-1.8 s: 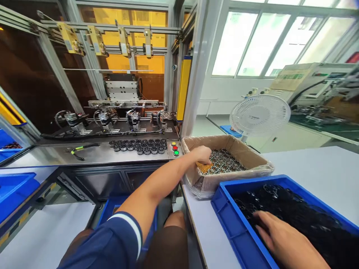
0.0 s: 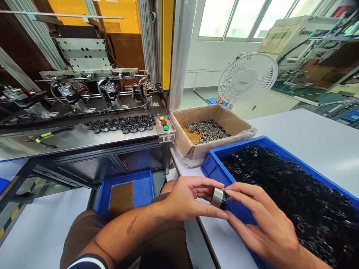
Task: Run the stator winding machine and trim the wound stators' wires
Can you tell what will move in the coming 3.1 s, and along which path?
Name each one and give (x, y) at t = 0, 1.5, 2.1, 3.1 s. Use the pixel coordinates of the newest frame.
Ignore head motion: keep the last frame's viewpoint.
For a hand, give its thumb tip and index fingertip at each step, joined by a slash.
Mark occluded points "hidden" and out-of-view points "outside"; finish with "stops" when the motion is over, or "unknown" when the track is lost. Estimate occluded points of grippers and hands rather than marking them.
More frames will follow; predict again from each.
steel stator core: (218, 197) (207, 185) (204, 192) (214, 204)
black plastic stator end cap: (225, 200) (209, 190) (198, 192) (208, 201)
left hand: (229, 234)/(225, 189) (213, 188)/(215, 180) (218, 211)/(216, 183) (229, 250)/(224, 197)
right hand: (229, 206)/(226, 194) (262, 175)/(258, 169) (254, 173)/(258, 178) (231, 212)/(225, 203)

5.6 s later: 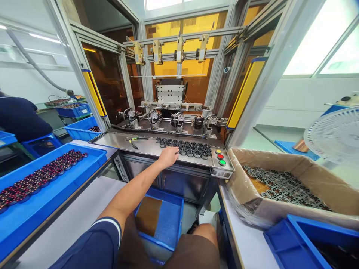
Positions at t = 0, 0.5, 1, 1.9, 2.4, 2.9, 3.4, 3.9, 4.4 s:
green-and-black wire cutters: (134, 140) (134, 140) (134, 140) (136, 144) (135, 130) (120, 106) (127, 113) (129, 113) (133, 103)
left hand: (182, 155)/(181, 150) (135, 152)/(134, 148) (122, 148)/(122, 151) (116, 143)/(119, 144) (127, 141)/(125, 146) (132, 142)/(131, 137) stops

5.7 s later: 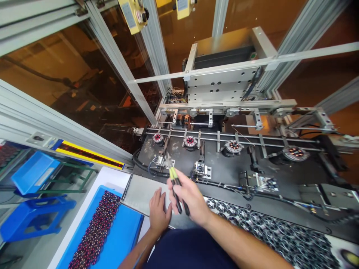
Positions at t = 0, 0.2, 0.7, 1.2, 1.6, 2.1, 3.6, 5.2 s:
green-and-black wire cutters: (175, 181) (219, 175) (228, 165) (229, 164) (243, 206) (297, 180) (182, 201) (180, 204)
left hand: (169, 203)/(166, 193) (169, 203)/(166, 194) (169, 203)/(166, 194) (169, 203)/(166, 194) (169, 203)/(166, 194) (170, 203)/(166, 194) (181, 212)/(178, 210) unknown
right hand: (175, 182)/(172, 173) (218, 181)/(213, 171) (232, 167)/(229, 166) (232, 165)/(229, 164) (269, 221)/(240, 193) (306, 185)/(294, 180) (179, 222)/(179, 203) (189, 147)/(187, 142)

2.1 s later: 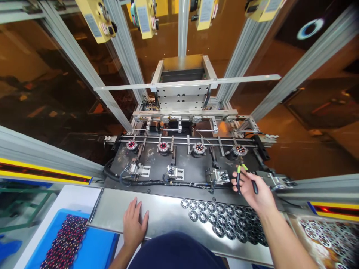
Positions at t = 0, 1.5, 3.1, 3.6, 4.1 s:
green-and-black wire cutters: (243, 171) (158, 209) (158, 213) stops
copper-wound stator: (132, 145) (132, 145) hidden (134, 146) (127, 207)
copper-wound stator: (164, 146) (164, 146) (163, 148) (156, 149) (134, 213)
left hand: (146, 212)/(142, 203) (156, 219)/(154, 218) unknown
right hand: (245, 174)/(239, 171) (155, 230)/(155, 210) (163, 152)/(161, 147) (155, 156)/(154, 155) (136, 219)/(134, 213)

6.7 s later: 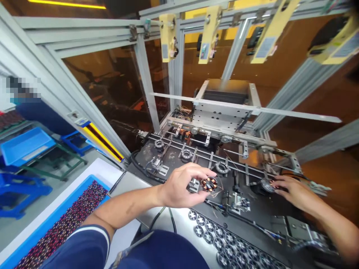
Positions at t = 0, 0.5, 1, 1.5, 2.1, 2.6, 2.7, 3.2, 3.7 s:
copper-wound stator: (209, 184) (185, 200) (133, 209) (139, 199) stops
copper-wound stator: (269, 185) (239, 192) (146, 214) (145, 207) stops
unwound stator with black caps: hidden hidden hidden (189, 217) (179, 221) (160, 215) (161, 215) (162, 230) (160, 183)
left hand: (210, 192)/(208, 181) (186, 211)/(179, 194) (137, 208)/(135, 203) (133, 211)/(130, 199) (157, 222)/(157, 211) (153, 216)/(162, 207) (154, 217)/(161, 209) (160, 232)/(168, 220) (136, 198)/(137, 190)
right hand: (272, 186)/(271, 186) (244, 202)/(241, 198) (149, 216)/(144, 217) (187, 223)/(185, 215) (177, 221)/(174, 216) (163, 221)/(158, 212) (164, 220)/(159, 213) (167, 231)/(161, 237) (161, 185)/(155, 178)

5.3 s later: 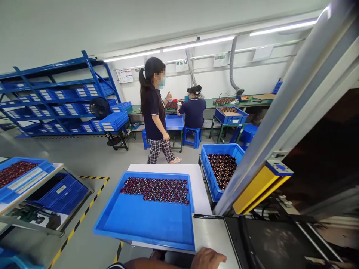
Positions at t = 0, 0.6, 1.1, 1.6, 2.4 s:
left hand: outside/(226, 262) outside/(228, 264) outside/(226, 260) outside outside

